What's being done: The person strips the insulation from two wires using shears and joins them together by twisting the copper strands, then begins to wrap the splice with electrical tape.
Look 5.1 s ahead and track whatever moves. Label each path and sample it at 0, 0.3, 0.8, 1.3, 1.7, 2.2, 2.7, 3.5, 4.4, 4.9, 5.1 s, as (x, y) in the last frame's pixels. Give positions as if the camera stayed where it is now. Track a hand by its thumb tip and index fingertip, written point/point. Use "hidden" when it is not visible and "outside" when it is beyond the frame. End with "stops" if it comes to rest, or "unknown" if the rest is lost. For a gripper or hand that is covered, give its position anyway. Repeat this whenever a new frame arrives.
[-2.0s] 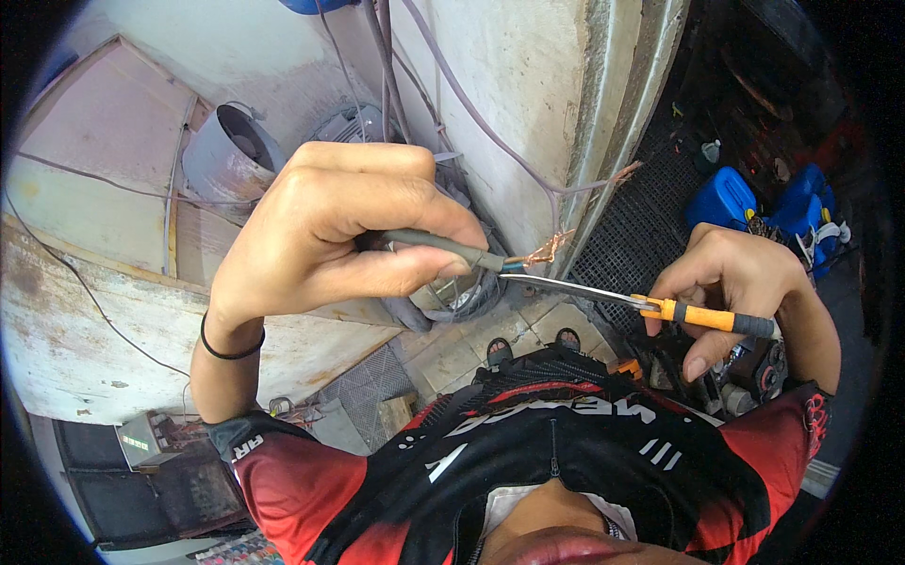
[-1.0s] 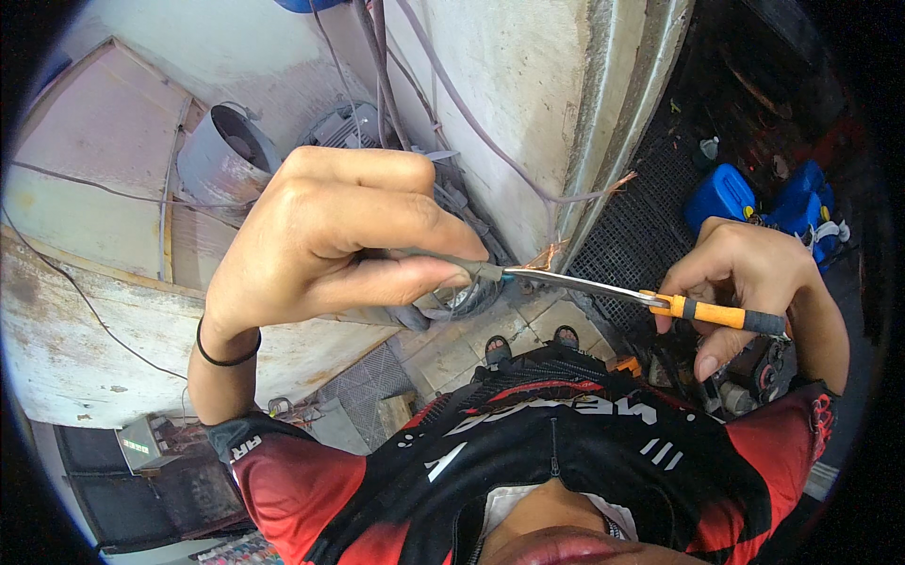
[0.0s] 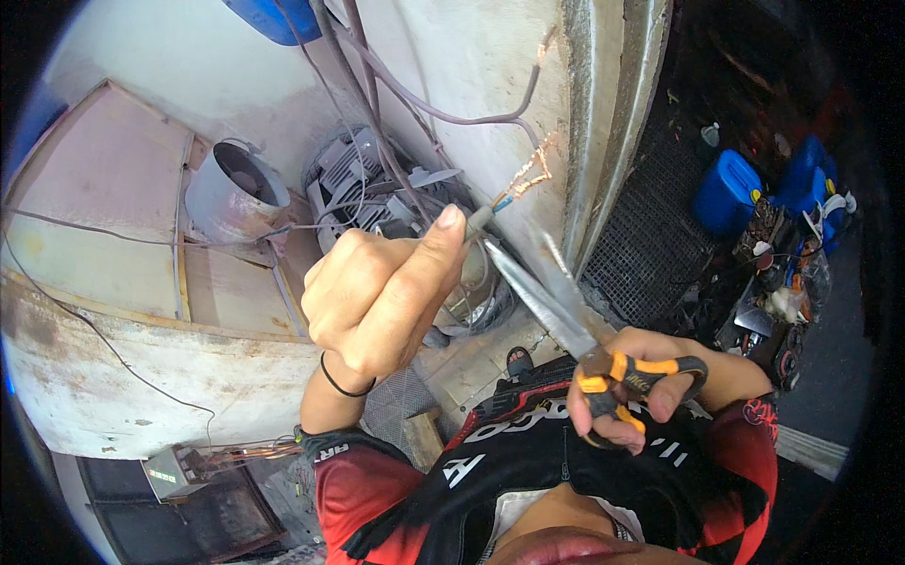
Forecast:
yellow and black shears: (597, 362) (585, 354) (584, 358) (585, 356) (586, 354) (590, 360) (583, 364) (574, 366) (574, 373) (573, 373) (566, 368)
grey cable with stripped ends: (478, 220) (482, 211) (472, 215) (469, 218) (468, 218) (471, 232) (462, 235) (454, 242) (471, 243) (471, 246) (482, 241)
roll of black electrical tape: hidden hidden (385, 223) (384, 223) (383, 221) (376, 224) (373, 230) (380, 235) (391, 244) (397, 249) (406, 249)
left hand: (445, 238)/(453, 212) (442, 228)/(453, 210) (434, 228)/(440, 214) (435, 233)/(440, 213) (434, 233)/(440, 216) (423, 249)/(450, 239) (417, 251)/(446, 246) (426, 255)/(429, 239) (447, 257)/(451, 240) (442, 264)/(459, 259) (453, 268)/(475, 259)
right hand: (667, 416)/(579, 425) (647, 408)/(566, 420) (650, 406)/(570, 421) (653, 406)/(572, 422) (653, 406)/(574, 423) (670, 385)/(586, 431) (659, 399)/(581, 432) (636, 412)/(575, 431) (625, 431)/(558, 431) (621, 428)/(563, 431) (594, 427)/(552, 412)

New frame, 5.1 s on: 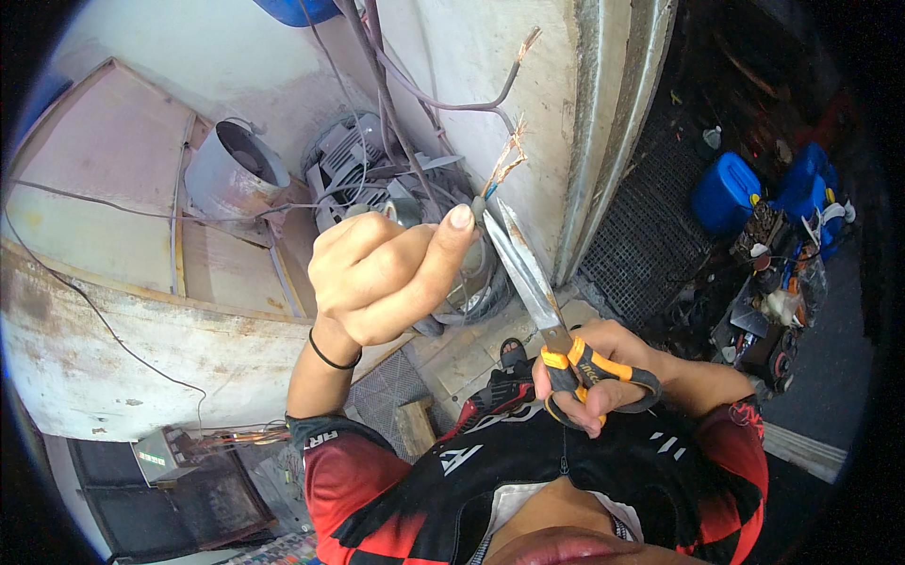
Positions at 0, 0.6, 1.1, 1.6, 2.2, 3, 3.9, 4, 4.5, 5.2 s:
yellow and black shears: (560, 343) (652, 191) (633, 181) (627, 176) (642, 176) (655, 203) (657, 202) (658, 200) (654, 200) (641, 200)
grey cable with stripped ends: (477, 208) (509, 231) (540, 252) (540, 251) (566, 244) (547, 233) (552, 233) (555, 232) (553, 229) (546, 221)
left hand: (447, 236)/(469, 221) (498, 242)/(489, 225) (503, 279)/(522, 249) (504, 277)/(527, 253) (533, 267)/(552, 248) (527, 247)/(528, 230) (539, 243)/(533, 233) (539, 240)/(534, 230) (538, 239)/(533, 231) (532, 225)/(527, 220)
right hand: (588, 404)/(545, 391) (583, 241)/(592, 197) (549, 260)/(569, 186) (555, 259)/(563, 183) (574, 247)/(582, 185) (557, 246)/(592, 188) (561, 243)/(595, 189) (559, 243)/(595, 186) (554, 241)/(593, 184) (548, 225)/(585, 181)

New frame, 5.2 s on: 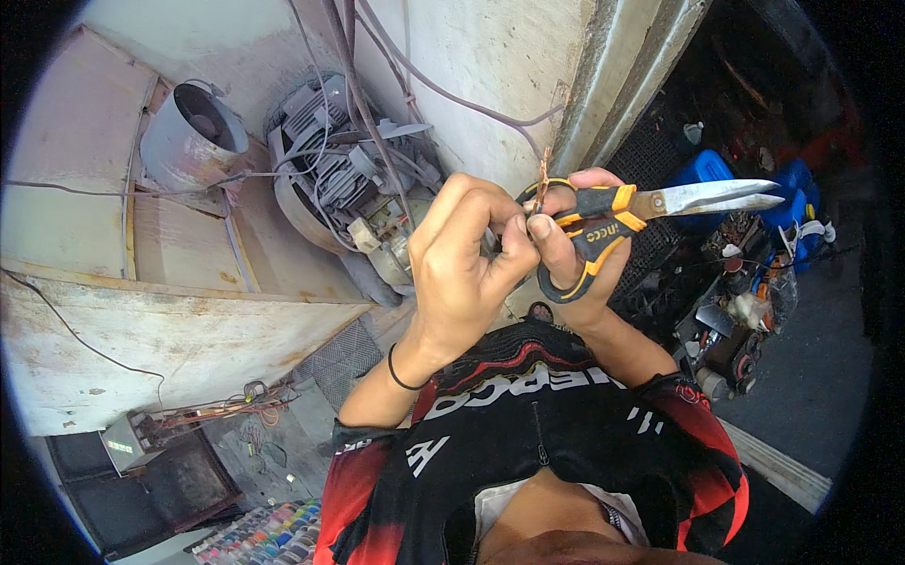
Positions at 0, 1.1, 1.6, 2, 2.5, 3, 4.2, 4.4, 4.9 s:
yellow and black shears: (641, 206) (631, 167) (628, 164) (624, 167) (626, 163) (647, 171) (692, 217) (697, 260) (700, 337)
grey cable with stripped ends: (532, 216) (518, 210) (521, 229) (511, 234) (504, 239) (528, 244) (506, 265) (530, 260) (429, 197)
roll of black electrical tape: hidden hidden hidden (505, 297) hidden hidden (514, 312) (531, 303) (460, 245)
left hand: (515, 220)/(510, 214) (507, 217)/(497, 211) (513, 239)/(515, 239) (498, 241)/(516, 252) (499, 252)/(502, 249) (516, 259)/(502, 252) (488, 264)/(516, 280) (497, 268)/(509, 261) (425, 212)/(436, 197)
right hand: (534, 222)/(580, 176) (535, 203)/(562, 162) (540, 217)/(564, 161) (534, 223)/(556, 163) (541, 237)/(558, 169) (535, 244)/(568, 166) (641, 217)/(665, 205) (662, 245)/(680, 242) (683, 335)/(694, 339)

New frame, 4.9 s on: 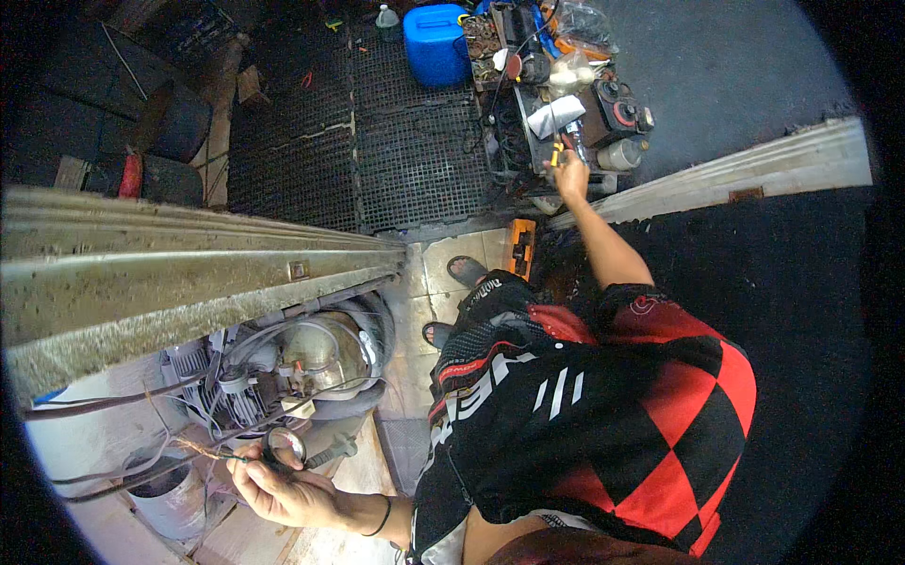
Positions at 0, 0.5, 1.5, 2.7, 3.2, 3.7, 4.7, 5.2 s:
yellow and black shears: (563, 144) (582, 145) (577, 184) stops
grey cable with stripped ends: (240, 459) (289, 411) (281, 433) (261, 437) (269, 468) (264, 472) (261, 427) (267, 438)
purple-grey cable with forked ends: (190, 407) (190, 407) (190, 407) (190, 407) (180, 388) (203, 364) (172, 408) (171, 435)
roll of black electrical tape: (286, 448) hidden hidden hidden hidden hidden (322, 464) (294, 476)
left hand: (249, 469)/(242, 452) (278, 430)/(272, 423) (289, 435)/(284, 423) (247, 443)/(250, 434) (276, 460)/(233, 465) (282, 476)/(260, 480) (286, 449)/(271, 451) (269, 458)/(254, 452)
right hand: (548, 164)/(560, 153) (583, 154)/(583, 147) (268, 429)/(264, 425) (264, 423)/(265, 415) (267, 390)/(251, 375) (280, 372)/(278, 354) (285, 410)/(274, 395) (287, 433)/(269, 412)

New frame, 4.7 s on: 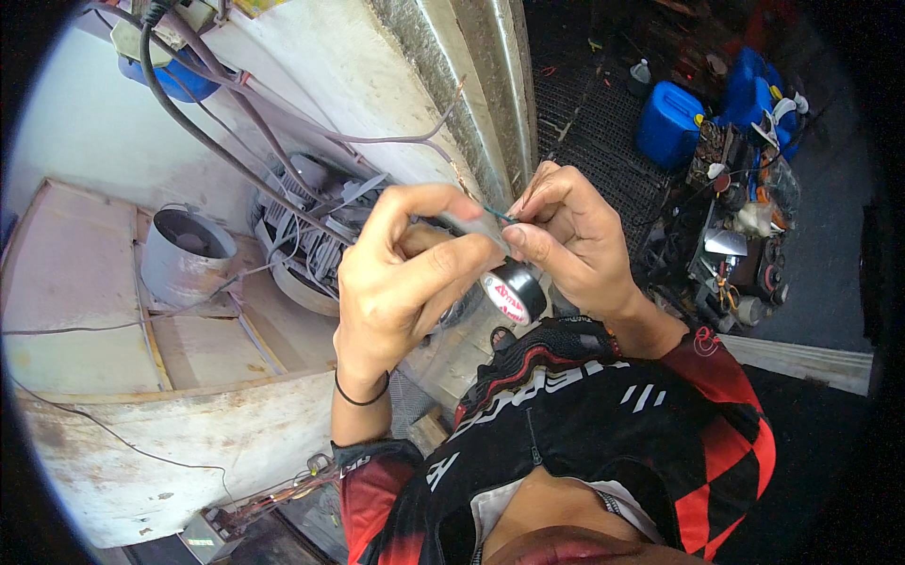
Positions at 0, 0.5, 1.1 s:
purple-grey cable with forked ends: (423, 140) (416, 148) (398, 164)
roll of black electrical tape: (513, 292) (488, 280) (470, 271)
left hand: (485, 260)/(487, 244) (475, 250)/(487, 227) (470, 247)/(472, 213)
right hand: (512, 234)/(519, 214) (514, 245)/(525, 215) (505, 254)/(518, 224)

